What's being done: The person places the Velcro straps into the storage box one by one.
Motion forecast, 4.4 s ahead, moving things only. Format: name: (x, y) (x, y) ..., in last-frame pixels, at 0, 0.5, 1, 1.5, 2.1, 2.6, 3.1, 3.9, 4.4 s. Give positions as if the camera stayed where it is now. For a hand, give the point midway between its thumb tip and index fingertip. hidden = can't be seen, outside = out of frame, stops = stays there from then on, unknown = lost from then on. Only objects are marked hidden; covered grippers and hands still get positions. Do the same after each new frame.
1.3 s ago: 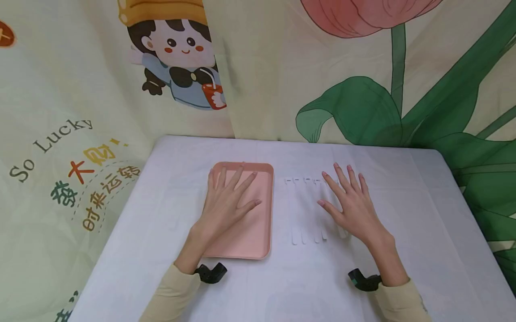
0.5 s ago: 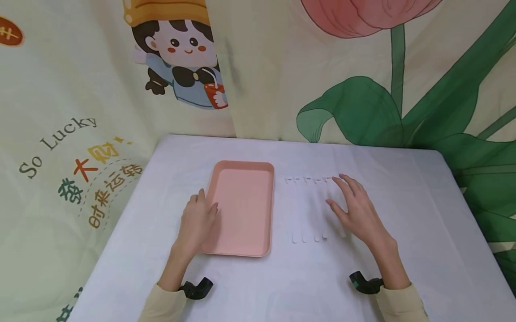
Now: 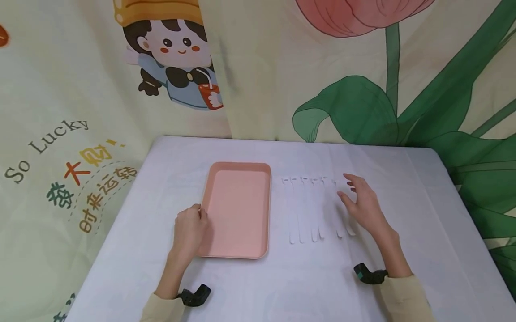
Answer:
white Velcro strap: (342, 209) (342, 209) (343, 209) (343, 209) (342, 209) (342, 207) (347, 208) (331, 212) (311, 212)
right hand: (327, 184) (329, 180) (328, 175) (327, 179) (327, 180) (328, 178) (333, 172) (319, 171) (303, 171)

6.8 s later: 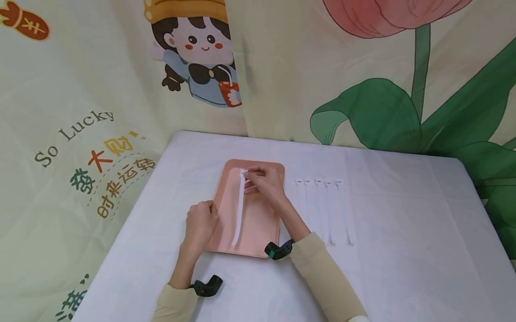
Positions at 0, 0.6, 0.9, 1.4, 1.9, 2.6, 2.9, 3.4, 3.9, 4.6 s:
white Velcro strap: (240, 209) (229, 209) (225, 208) stops
right hand: (233, 173) (223, 174) (221, 176) (218, 181) (220, 180) (234, 178) (245, 176) (271, 176) (297, 177) (333, 171)

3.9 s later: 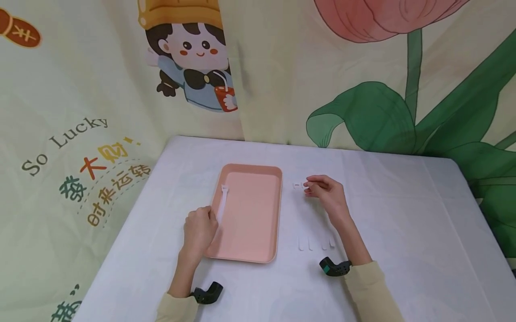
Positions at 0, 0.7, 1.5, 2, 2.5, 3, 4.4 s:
right hand: (294, 180) (330, 173) (327, 173) (326, 180) (327, 184) (329, 181) (324, 172)

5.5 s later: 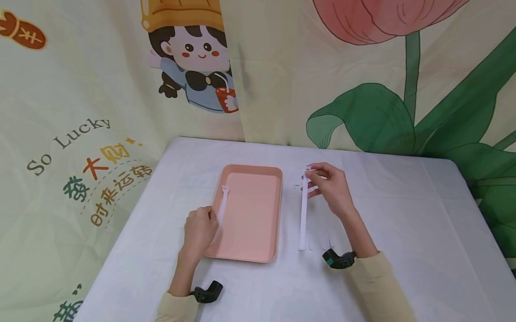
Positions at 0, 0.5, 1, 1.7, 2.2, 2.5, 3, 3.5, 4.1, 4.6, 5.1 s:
white Velcro strap: (304, 209) (290, 209) (276, 209) (255, 210) (243, 210) (237, 212) (230, 214) stops
right hand: (293, 170) (278, 170) (265, 171) (243, 174) (233, 175) (229, 179) (221, 183) (221, 186) (224, 182) (236, 180) (264, 178)

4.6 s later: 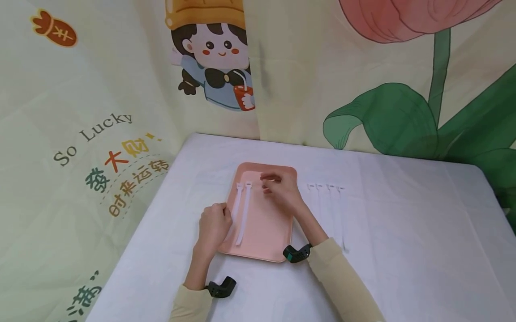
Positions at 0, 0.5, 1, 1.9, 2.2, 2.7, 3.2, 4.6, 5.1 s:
white Velcro strap: (343, 219) (343, 219) (343, 219) (342, 218) (343, 217) (344, 216) (348, 215) (313, 213) (299, 211)
right hand: (250, 178) (279, 177) (321, 173) (330, 185) (330, 186) (331, 182) (332, 177) (302, 173) (289, 173)

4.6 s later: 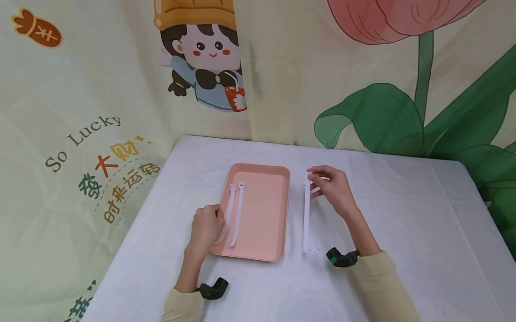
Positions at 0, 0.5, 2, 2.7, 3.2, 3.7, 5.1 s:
white Velcro strap: (306, 212) (293, 211) (259, 210) (250, 214) stops
right hand: (295, 173) (282, 173) (250, 174) (241, 180) (239, 183) (239, 183) (282, 180)

